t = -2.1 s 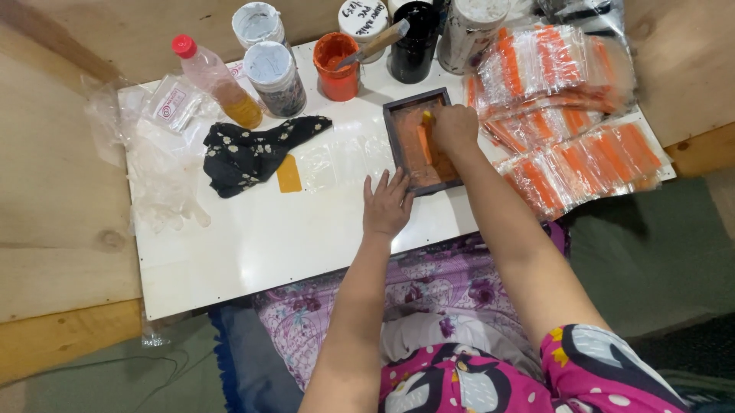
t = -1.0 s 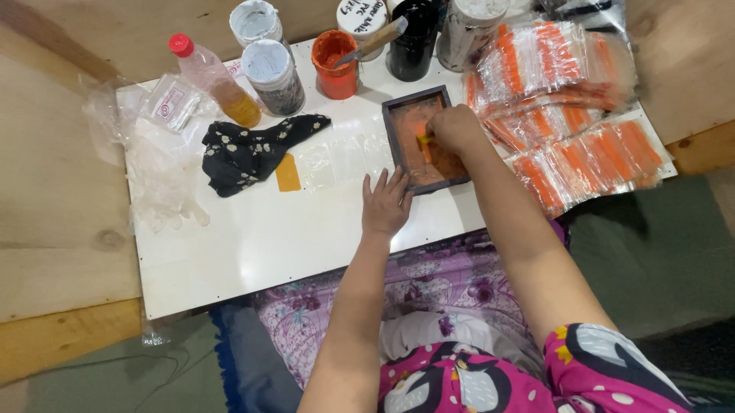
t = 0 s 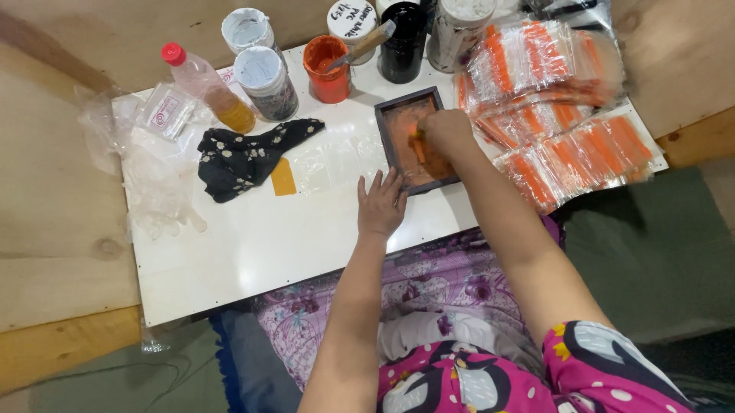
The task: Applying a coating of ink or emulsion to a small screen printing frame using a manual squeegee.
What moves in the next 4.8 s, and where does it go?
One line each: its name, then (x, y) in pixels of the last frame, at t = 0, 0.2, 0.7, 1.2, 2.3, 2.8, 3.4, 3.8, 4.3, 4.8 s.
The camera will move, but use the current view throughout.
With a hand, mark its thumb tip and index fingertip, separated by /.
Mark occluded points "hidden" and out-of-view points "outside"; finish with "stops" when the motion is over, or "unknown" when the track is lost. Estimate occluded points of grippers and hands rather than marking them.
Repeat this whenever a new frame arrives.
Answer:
yellow squeegee: (416, 134) (414, 137) (434, 146) (426, 171) (418, 139) (425, 164) (426, 160) (425, 157) (418, 115) (409, 110)
right hand: (432, 132)/(431, 136) (426, 149)/(425, 142) (445, 144)/(445, 145) (437, 171)/(439, 174) (423, 143)/(423, 137) (435, 164)/(435, 166) (440, 163)/(437, 163) (440, 158)/(438, 159) (428, 117)/(429, 120) (419, 108)/(418, 112)

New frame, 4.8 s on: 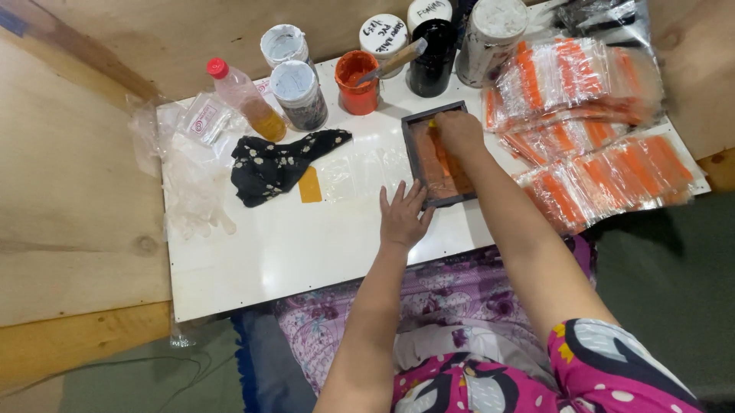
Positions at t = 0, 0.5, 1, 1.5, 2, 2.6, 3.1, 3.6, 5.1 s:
yellow squeegee: (433, 124) (428, 122) (429, 125) (436, 175) (449, 148) (446, 136) (457, 180) (445, 187) (448, 141)
right hand: (444, 122)/(442, 126) (438, 118)/(436, 123) (439, 122)/(440, 129) (445, 171)/(447, 178) (457, 156)/(454, 145) (457, 133)/(457, 139) (466, 178)/(468, 178) (456, 185)/(458, 192) (455, 143)/(454, 145)

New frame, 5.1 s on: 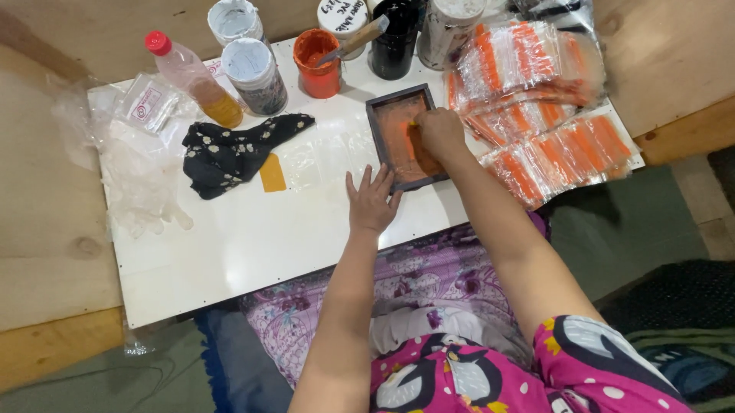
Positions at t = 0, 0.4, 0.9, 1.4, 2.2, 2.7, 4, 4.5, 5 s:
yellow squeegee: (415, 123) (427, 169) (402, 105) (405, 151) (411, 101) (416, 131) (415, 160) (398, 128) (405, 175)
right hand: (421, 125)/(420, 127) (441, 171)/(441, 174) (415, 101)/(414, 110) (414, 156)/(407, 159) (418, 101)/(414, 104) (430, 130)/(425, 132) (426, 163)/(418, 164) (406, 124)/(402, 125) (413, 171)/(409, 175)

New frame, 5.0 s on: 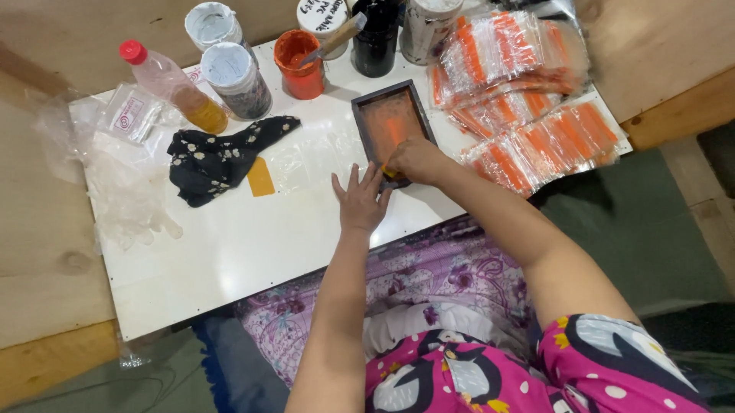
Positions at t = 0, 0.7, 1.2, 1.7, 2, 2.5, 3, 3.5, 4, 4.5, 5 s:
yellow squeegee: (390, 171) (424, 163) (393, 117) (406, 158) (387, 105) (387, 133) (407, 166) (400, 109) (419, 161) (384, 107) (389, 144)
right hand: (398, 167)/(395, 171) (424, 156)/(432, 162) (398, 114)/(393, 113) (409, 168)/(408, 161) (393, 104)/(386, 108) (399, 141)/(395, 143) (421, 168)/(415, 166) (409, 106)/(401, 108) (427, 163)/(421, 164) (392, 108)/(388, 111) (400, 156)/(395, 153)

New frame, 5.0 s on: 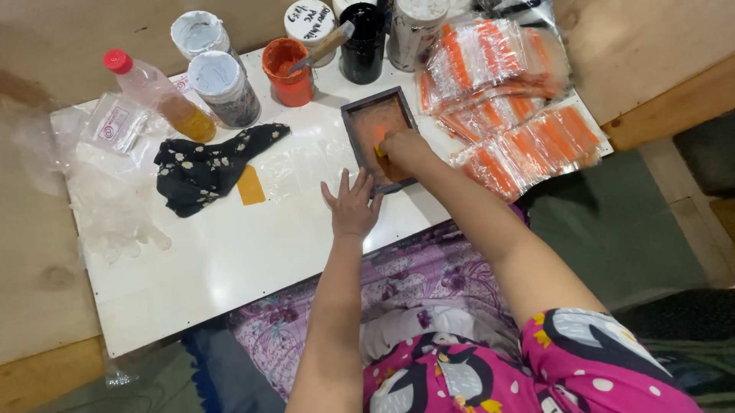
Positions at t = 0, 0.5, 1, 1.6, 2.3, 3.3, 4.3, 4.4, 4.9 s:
yellow squeegee: (380, 150) (392, 174) (397, 176) (397, 176) (397, 176) hidden (400, 167) (399, 169) (396, 174)
left hand: (380, 193)/(371, 178) (380, 192)/(370, 175) (360, 190)/(353, 172) (358, 191)/(353, 172) (259, 169)/(249, 154) (262, 167)/(242, 152) (364, 186)/(358, 166) (363, 186)/(357, 167) (362, 192)/(356, 173)
right hand: (391, 162)/(387, 159) (404, 178)/(400, 173) (415, 186)/(411, 177) (410, 169)/(405, 165) (289, 160)/(288, 164) (362, 137)/(364, 136) (404, 181)/(408, 162) (403, 181)/(408, 164) (395, 185)/(403, 167)

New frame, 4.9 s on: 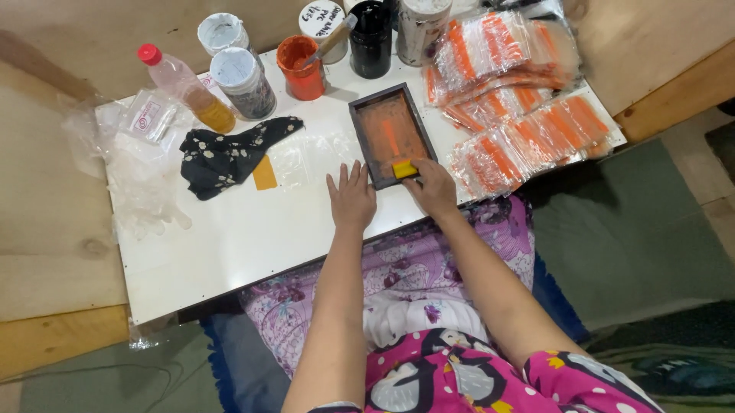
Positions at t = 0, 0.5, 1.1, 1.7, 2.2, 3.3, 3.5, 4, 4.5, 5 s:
yellow squeegee: (404, 169) (407, 166) (421, 145) (422, 128) (389, 161) (360, 179) (360, 181) (368, 176) stops
small dark screen printing frame: (393, 135) (393, 135) (399, 118) (396, 104) (373, 131) (350, 147) (352, 149) (362, 146) stops
left hand: (370, 185)/(365, 168) (370, 185)/(366, 168) (367, 187)/(362, 166) (370, 187)/(364, 170) (348, 181)/(343, 165) (327, 181)/(321, 169) (334, 184)/(321, 169) (345, 190)/(332, 168) (350, 183)/(330, 172) (348, 181)/(329, 173)
right hand: (404, 181)/(412, 163) (407, 174)/(414, 161) (424, 157)/(430, 143) (430, 139)/(436, 123) (391, 172)/(400, 157) (359, 190)/(364, 178) (360, 191)/(366, 181) (369, 187)/(374, 176) (369, 188)/(374, 179) (367, 190)/(371, 184)

